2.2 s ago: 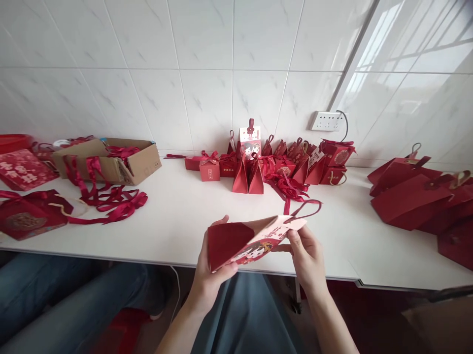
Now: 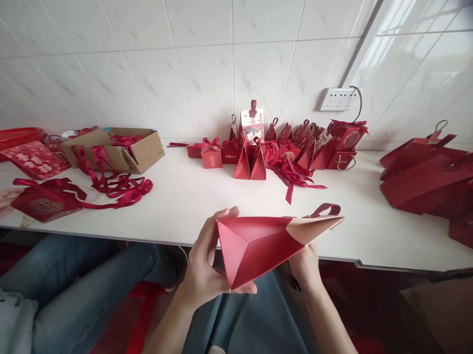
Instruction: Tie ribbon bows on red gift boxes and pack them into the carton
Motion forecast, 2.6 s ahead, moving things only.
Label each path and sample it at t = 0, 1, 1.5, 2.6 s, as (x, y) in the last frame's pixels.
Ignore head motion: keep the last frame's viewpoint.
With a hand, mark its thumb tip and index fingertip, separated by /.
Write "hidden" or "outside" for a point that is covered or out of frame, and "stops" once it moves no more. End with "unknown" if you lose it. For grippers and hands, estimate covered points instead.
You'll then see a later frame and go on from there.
red triangular gift box with cartoon couple: (266, 246) (270, 235) (276, 238) hidden
left hand: (261, 289)/(228, 213) (230, 215)/(251, 215) (240, 217)/(262, 225) (318, 241)/(338, 238)
right hand: (286, 225)/(282, 229) (322, 224)/(312, 258) (332, 223)/(319, 256) unknown

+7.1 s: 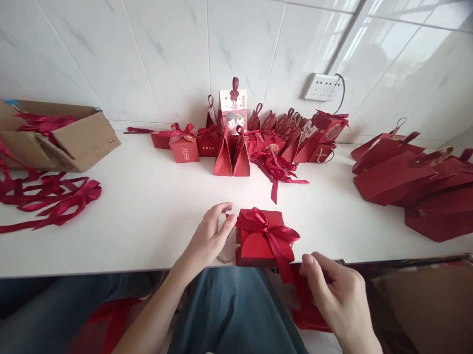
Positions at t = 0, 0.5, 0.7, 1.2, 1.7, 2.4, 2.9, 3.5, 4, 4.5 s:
red square gift box with ribbon bow and rope handle: (259, 238) (252, 234) (253, 232) (250, 228) (246, 234) (245, 251) (245, 230) (237, 238) stops
left hand: (232, 216)/(232, 211) (220, 212)/(212, 227) (220, 212)/(214, 228) (220, 214)/(214, 230) (140, 176)/(138, 182) (177, 114)/(177, 139) (225, 214)/(219, 217) (216, 219)/(205, 238) (211, 223)/(196, 239) (219, 217)/(205, 236)
right hand: (300, 254)/(303, 278) (280, 255)/(286, 284) (266, 262)/(274, 291) (271, 244)/(269, 263) (348, 189)/(351, 204) (340, 124)/(311, 145) (262, 212)/(269, 219) (257, 220)/(264, 240) (261, 226)/(265, 241) (259, 220)/(263, 239)

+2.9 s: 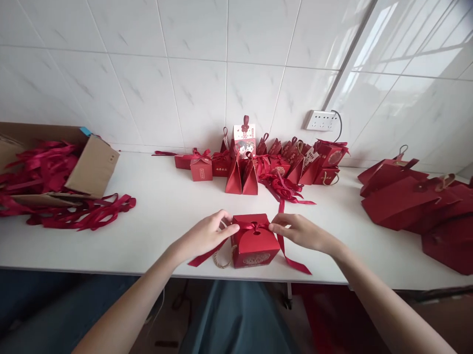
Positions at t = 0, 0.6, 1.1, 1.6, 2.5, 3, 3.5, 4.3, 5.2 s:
red square gift box with ribbon bow and rope handle: (253, 241) (247, 246) stops
left hand: (236, 224)/(230, 227) (229, 228)/(218, 245) (224, 231)/(211, 246) (231, 226)/(219, 242) (243, 222)/(242, 225) (246, 219)/(240, 228) (240, 219)/(236, 227) (220, 243)/(224, 238) (254, 213)/(247, 216)
right hand: (269, 224)/(276, 233) (264, 231)/(270, 251) (268, 237)/(272, 254) (266, 229)/(269, 247) (243, 226)/(241, 232) (250, 225)/(247, 231) (248, 226)/(243, 224) (248, 228)/(243, 225) (252, 230)/(246, 236)

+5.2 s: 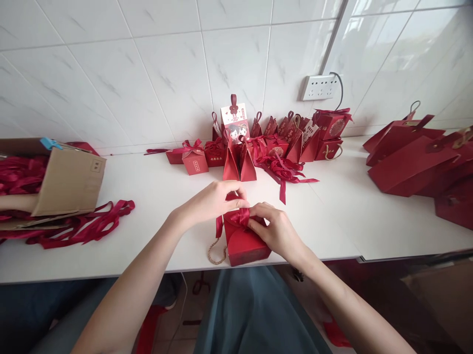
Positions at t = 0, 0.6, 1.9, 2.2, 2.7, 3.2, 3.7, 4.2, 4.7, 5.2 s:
left hand: (250, 202)/(244, 206) (237, 219)/(242, 224) (239, 216)/(249, 228) (240, 218)/(247, 233) (239, 216)/(248, 231) (238, 216)/(247, 229) (231, 224)/(233, 233) (236, 230)/(236, 236) (236, 236)/(238, 240) (230, 231)/(232, 238)
right hand: (251, 219)/(245, 226) (253, 219)/(246, 220) (252, 229)/(246, 226) (256, 219)/(250, 226) (251, 226)/(249, 225) (256, 220)/(252, 224) (270, 221)/(267, 227) (255, 232)/(269, 236) (257, 230)/(260, 233) (250, 219)/(257, 230)

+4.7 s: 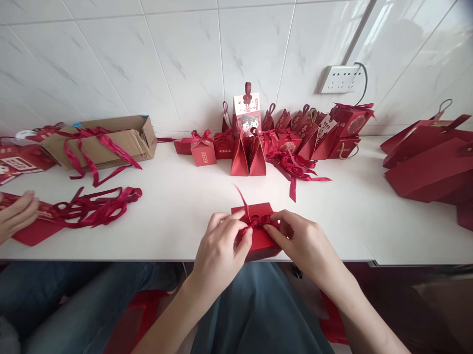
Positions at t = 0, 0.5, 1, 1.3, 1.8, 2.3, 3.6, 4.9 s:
left hand: (247, 231)/(248, 235) (241, 225)/(242, 232) (241, 225)/(242, 229) (236, 220)/(235, 234) (232, 222)/(232, 234) (227, 219)/(224, 235) (254, 222)/(255, 225) (230, 212)/(217, 234)
right hand: (268, 225)/(271, 230) (262, 214)/(269, 226) (270, 218)/(269, 222) (271, 219)/(269, 218) (273, 216)/(276, 220) (276, 215)/(280, 221) (277, 216)/(275, 223) (275, 212)/(294, 232)

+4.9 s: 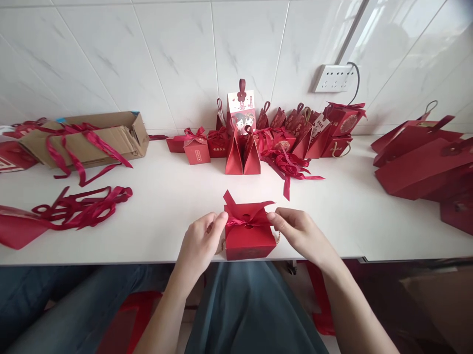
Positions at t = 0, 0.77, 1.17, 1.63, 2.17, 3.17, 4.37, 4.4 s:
red square gift box with ribbon bow and rope handle: (249, 232) (251, 232) (237, 228) (224, 224) (220, 228) (244, 221) (275, 246) (276, 246)
left hand: (223, 212)/(210, 235) (227, 224)/(221, 234) (210, 225)/(195, 202) (215, 222)/(203, 203) (199, 224)/(196, 240) (189, 234)/(189, 244) (231, 237)/(230, 250) (230, 233)/(229, 247)
right hand: (268, 211)/(287, 231) (272, 213)/(280, 232) (276, 222)/(265, 235) (260, 223)/(256, 206) (232, 263)/(244, 200) (249, 241)/(269, 196) (277, 255)/(343, 230) (277, 255)/(342, 230)

